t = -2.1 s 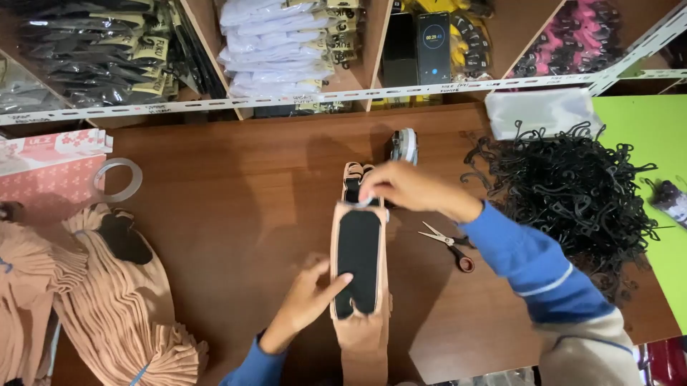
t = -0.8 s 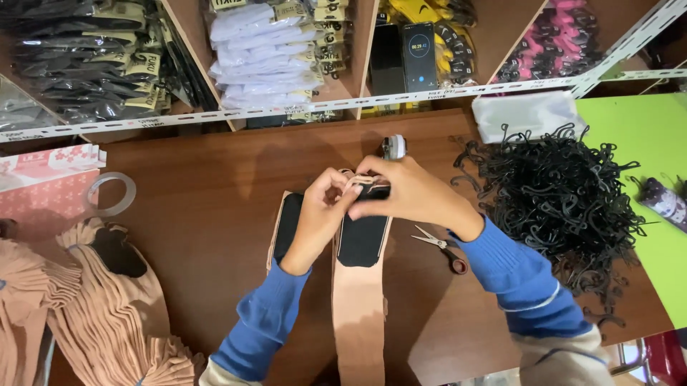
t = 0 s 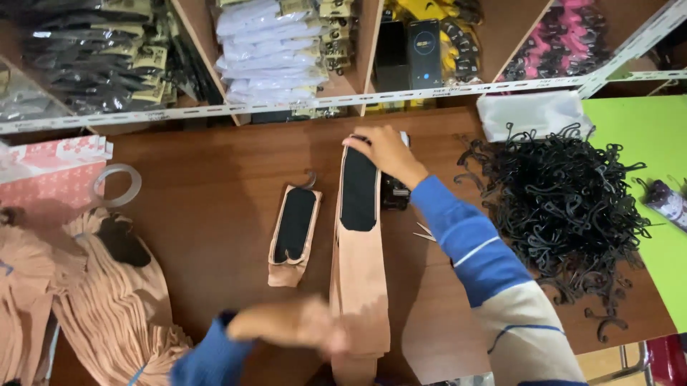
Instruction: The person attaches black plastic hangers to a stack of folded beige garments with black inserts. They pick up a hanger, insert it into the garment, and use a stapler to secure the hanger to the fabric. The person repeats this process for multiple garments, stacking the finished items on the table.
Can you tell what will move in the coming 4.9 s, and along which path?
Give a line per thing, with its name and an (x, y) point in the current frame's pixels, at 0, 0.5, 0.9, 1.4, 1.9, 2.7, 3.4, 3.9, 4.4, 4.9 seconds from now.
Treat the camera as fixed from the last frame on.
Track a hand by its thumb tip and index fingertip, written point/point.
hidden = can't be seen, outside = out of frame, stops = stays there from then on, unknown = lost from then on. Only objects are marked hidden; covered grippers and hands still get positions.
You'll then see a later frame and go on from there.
beige sock pair with black sole: (362, 247) (364, 283) (365, 285) (366, 284) (367, 288) (298, 230) stops
beige sock pair with black sole: hidden hidden hidden hidden hidden (358, 272) (358, 268) (364, 280) (362, 255) (364, 281)
black plastic hanger: hidden (472, 182) (477, 183) (462, 183) (327, 213) (314, 174) stops
left hand: (340, 344)/(334, 356) (358, 215)/(374, 225) (370, 233)/(371, 229) (371, 233)/(372, 230) (355, 250)/(338, 246) (271, 245)/(278, 261) (343, 205)/(327, 171) (371, 242)/(364, 213) (334, 381)/outside (344, 203)/(376, 231)
right hand: (344, 143)/(354, 145) (395, 324)/(373, 309) (493, 207)/(495, 198) (462, 177)/(454, 170) (334, 211)/(331, 205) (314, 167)/(309, 174) (373, 183)/(368, 175) (362, 214)/(355, 200) (354, 155)/(360, 151) (382, 299)/(367, 276)

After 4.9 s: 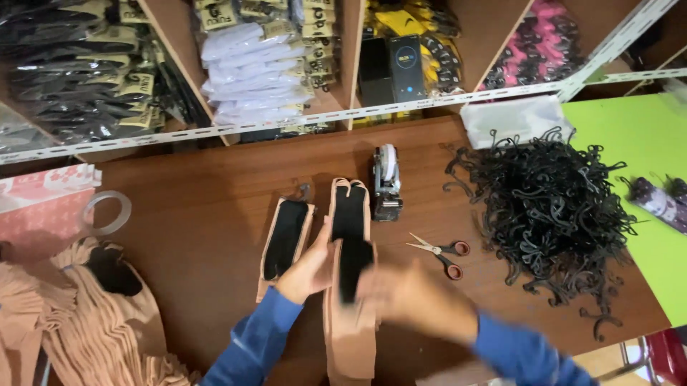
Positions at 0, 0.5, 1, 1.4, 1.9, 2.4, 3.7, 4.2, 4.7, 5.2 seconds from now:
beige sock pair with black sole: (353, 295) (351, 311) (354, 308) (353, 310) (336, 264) (287, 242) (282, 224) stops
beige sock pair with black sole: hidden hidden hidden hidden hidden (348, 282) (360, 256) (355, 276) (352, 304) (351, 306)
black plastic hanger: hidden (456, 166) (388, 205) (330, 244) (341, 204) (300, 169) stops
left hand: (329, 218)/(363, 245) (360, 258)/(360, 251) (348, 267)/(347, 255) (344, 268)/(316, 273) (314, 299)/(325, 308) (270, 263)/(261, 278) (363, 372)/(369, 344) (323, 206)/(369, 230) (362, 250)/(361, 246) (358, 250)/(360, 248)
right hand: (370, 313)/(354, 290) (444, 193)/(443, 182) (400, 210)/(395, 196) (342, 241)/(336, 245) (347, 195)/(342, 204) (339, 174)/(335, 163) (349, 134)/(348, 135) (345, 189)/(357, 186) (448, 243)/(441, 233) (451, 202)/(453, 192)

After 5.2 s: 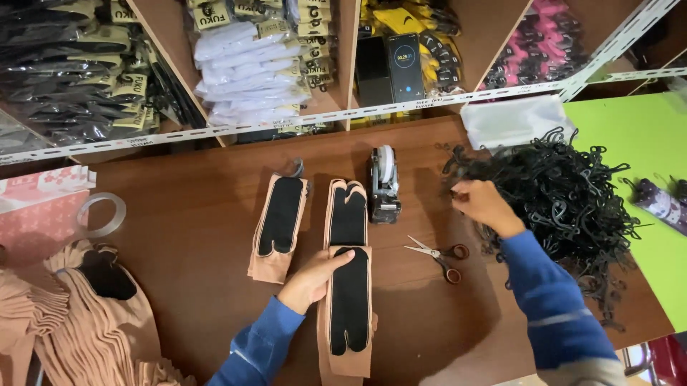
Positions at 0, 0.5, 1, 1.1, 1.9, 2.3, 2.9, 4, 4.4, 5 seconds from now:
beige sock pair with black sole: (350, 308) (351, 307) (352, 305) (352, 306) (353, 307) (352, 305) (280, 224) stops
beige sock pair with black sole: hidden hidden hidden hidden hidden hidden (346, 284) (349, 296) (355, 267) (353, 297)
black plastic hanger: hidden (395, 310) (386, 314) (386, 314) (317, 228) (353, 240) (297, 173) hidden hidden hidden
small tangled clump of black hangers: (478, 177) (432, 230) (421, 230) stops
left hand: (357, 252)/(359, 249) (354, 252)/(364, 249) (354, 251)/(362, 246) (354, 251)/(361, 246) (340, 265)/(317, 267) (340, 269)/(322, 264) (256, 243)/(252, 254) (353, 242)/(336, 234) (353, 385)/(355, 378) (321, 221)/(353, 245)
right hand: (452, 202)/(454, 192) (523, 216)/(518, 183) (387, 339)/(385, 313) (393, 315)/(381, 311) (327, 230)/(323, 229) (360, 230)/(355, 241) (289, 168)/(286, 171) (338, 234)/(335, 217) (337, 158)/(332, 155) (368, 306)/(361, 296)

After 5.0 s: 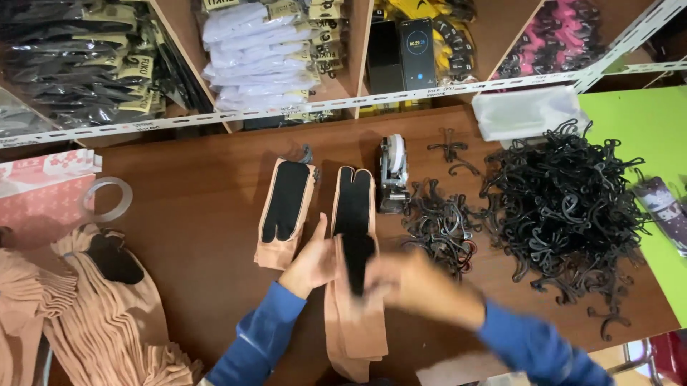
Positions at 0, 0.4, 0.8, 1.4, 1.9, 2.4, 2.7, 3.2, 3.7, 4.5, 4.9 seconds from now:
beige sock pair with black sole: (359, 287) (358, 299) (359, 301) (359, 301) (331, 234) (283, 213) stops
beige sock pair with black sole: hidden hidden hidden hidden hidden (348, 266) (350, 267) (354, 276) (357, 251) (358, 296) (357, 296)
black plastic hanger: hidden (419, 242) (462, 214) (357, 239) (341, 172) (315, 174) stops
small tangled clump of black hangers: (440, 223) (440, 223) (452, 231) (441, 231) (441, 231) (441, 231) (441, 231) (441, 231) (441, 231) (441, 231) (449, 222)
left hand: (327, 210)/(359, 235) (359, 246)/(363, 243) (359, 253)/(362, 251) (347, 260)/(329, 256) (307, 267)/(318, 275) (251, 232)/(228, 237) (311, 212)/(296, 196) (366, 210)/(352, 206) (360, 362)/(365, 350) (359, 241)/(369, 244) (362, 240)/(365, 239)
right hand: (375, 297)/(368, 287) (417, 255)/(422, 242) (459, 214)/(455, 212) (357, 231)/(354, 239) (343, 164)/(339, 175) (340, 163)/(339, 156) (369, 179)/(365, 174) (356, 208)/(363, 191) (348, 128)/(355, 132) (386, 357)/(366, 341) (422, 254)/(421, 254)

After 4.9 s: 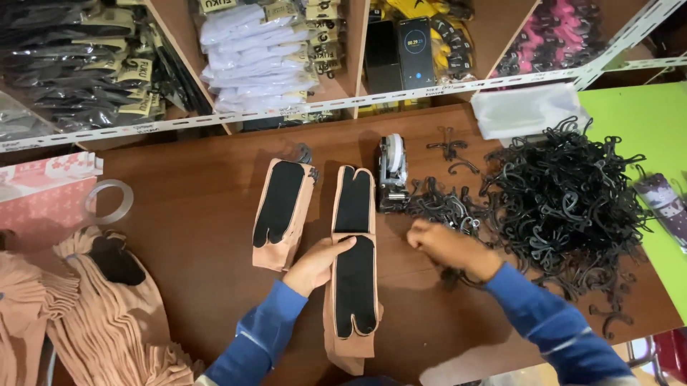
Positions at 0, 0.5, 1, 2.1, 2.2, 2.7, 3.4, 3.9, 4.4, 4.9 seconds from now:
black plastic hanger: (419, 236) (457, 227) (463, 229) (463, 221) (465, 220) (493, 214) (490, 216) (463, 230) (456, 232) (344, 210)
left hand: (360, 238)/(363, 237) (359, 244)/(361, 245) (361, 242)/(362, 243) (357, 249)/(359, 244) (354, 250)/(356, 243) (355, 252)/(355, 240) (356, 252)/(357, 242) (358, 253)/(359, 240) (356, 254)/(356, 242) (348, 251)/(336, 246)
right hand: (420, 252)/(419, 252) (459, 235)/(457, 231) (469, 233)/(456, 221) (460, 226)/(460, 220) (464, 225)/(464, 217) (487, 221)/(490, 220) (483, 221)/(477, 216) (458, 230)/(462, 245) (441, 244)/(440, 234) (351, 217)/(349, 208)

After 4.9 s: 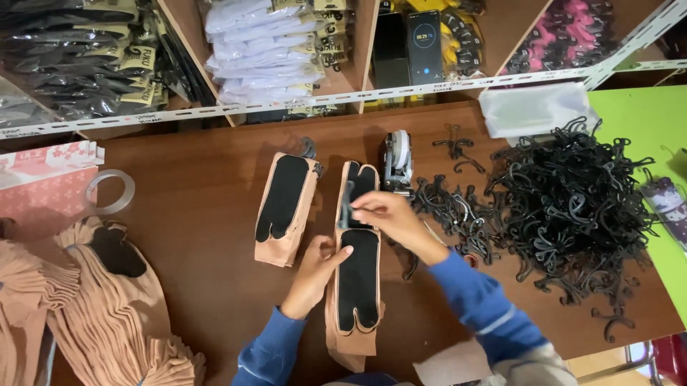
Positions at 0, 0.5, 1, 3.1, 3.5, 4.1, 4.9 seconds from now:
beige sock pair with black sole: (357, 289) (355, 289) (297, 212) (288, 206) stops
beige sock pair with black sole: hidden hidden (349, 262) (500, 300) (360, 247) (359, 287) (358, 289)
black plastic hanger: (347, 206) (363, 227) (311, 144) stops
black plastic hanger: (407, 261) (407, 261) (407, 261) (407, 261) (407, 261) (407, 261) (414, 217)
left hand: (349, 247)/(337, 241) (348, 250)/(328, 246) (265, 230)/(277, 235) unknown
right hand: (354, 213)/(352, 203) (366, 216)/(358, 227) (321, 138)/(311, 144) (537, 193)/(552, 184) (347, 150)/(357, 147) (374, 327)/(364, 322) (445, 234)/(444, 223)

